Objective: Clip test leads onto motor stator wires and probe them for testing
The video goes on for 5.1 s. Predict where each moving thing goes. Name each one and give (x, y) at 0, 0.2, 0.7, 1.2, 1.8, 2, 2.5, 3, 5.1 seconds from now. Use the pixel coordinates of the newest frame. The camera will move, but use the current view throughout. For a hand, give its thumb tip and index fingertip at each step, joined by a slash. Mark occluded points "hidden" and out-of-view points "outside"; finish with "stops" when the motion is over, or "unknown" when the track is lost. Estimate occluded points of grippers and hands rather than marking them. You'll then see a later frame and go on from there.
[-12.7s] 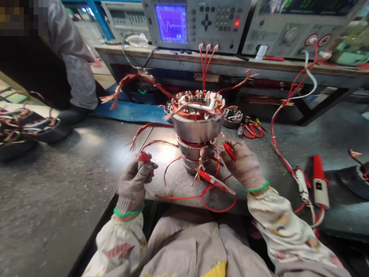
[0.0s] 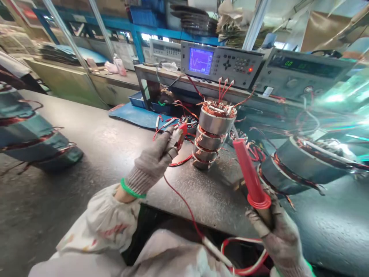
large red test probe: (253, 185) (243, 183) (252, 168) (241, 185) (232, 206) (232, 207) (233, 207) (234, 207) outside
single-lead red alligator clip: (178, 136) (203, 144) (183, 120) (188, 145) (186, 166) (185, 166) (185, 171) (185, 164) (274, 150)
left hand: (176, 148)/(174, 129) (191, 155)/(197, 136) (178, 122)/(182, 113) (180, 150)/(182, 142) (178, 167)/(180, 162) (180, 166)/(181, 162) (181, 170)/(181, 167) (180, 163)/(180, 161) (271, 159)/(268, 146)
right hand: (252, 209)/(266, 187) (252, 210)/(265, 191) (250, 191)/(254, 174) (248, 215)/(253, 193) (243, 232)/(245, 208) (243, 229)/(244, 206) (242, 229)/(243, 207) (245, 231)/(248, 207) outside

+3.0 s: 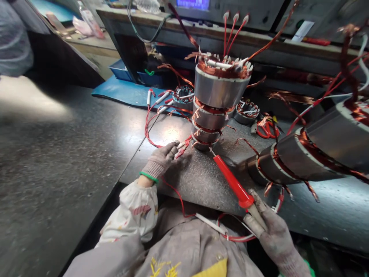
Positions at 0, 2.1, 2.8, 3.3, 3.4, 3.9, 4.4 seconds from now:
large red test probe: (239, 191) outside (312, 248) (300, 253) (309, 255) (334, 235) hidden
single-lead red alligator clip: (183, 146) (313, 130) (255, 168) (243, 171) (241, 169) (274, 154) (321, 151)
left hand: (176, 146)/(177, 142) (307, 145)/(301, 123) (248, 172)/(245, 160) (235, 172)/(235, 163) (237, 170)/(237, 160) (258, 157)/(258, 142) (310, 176)/(326, 144)
right hand: (250, 214)/(255, 192) outside outside/(346, 272) outside/(318, 267) outside/(325, 268) outside unknown

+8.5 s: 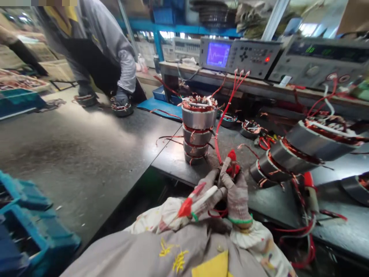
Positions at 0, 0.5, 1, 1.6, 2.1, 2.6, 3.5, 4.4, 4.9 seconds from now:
red and white test clip: hidden hidden (180, 187) (165, 171) (120, 123) (146, 101) (141, 93) (140, 91) (175, 124)
red and white test clip: (227, 165) (211, 190) (197, 186) (193, 173) (192, 136) (196, 126) (191, 123) stops
red and white test clip: (234, 169) (221, 192) (213, 190) (217, 172) (199, 130) (196, 114) (228, 95) (228, 93) (199, 118)
right hand: (220, 173)/(224, 166) (211, 196)/(215, 172) (201, 191)/(200, 183) (200, 171)/(198, 163) (185, 142)/(182, 136) (196, 106)/(201, 133) (222, 91)/(226, 91) (221, 100)/(222, 99) (187, 115)/(188, 115)

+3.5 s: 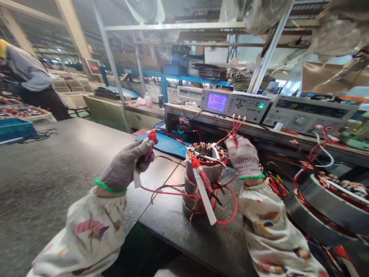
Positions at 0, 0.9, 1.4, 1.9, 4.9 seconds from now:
red and white test clip: (148, 145) (148, 145) (183, 184) (177, 210) (136, 191)
red and white test clip: (202, 183) (202, 183) (202, 185) (221, 204) (217, 216)
red and white test clip: (234, 142) (236, 142) (215, 184) (243, 226) (228, 209)
left hand: (155, 143)/(155, 146) (154, 148)/(154, 151) (197, 195)/(191, 186) (198, 226)/(192, 205) (144, 198)/(138, 183)
right hand: (228, 138)/(231, 137) (229, 148)/(230, 147) (203, 186)/(200, 175) (209, 236)/(214, 196) (215, 216)/(220, 226)

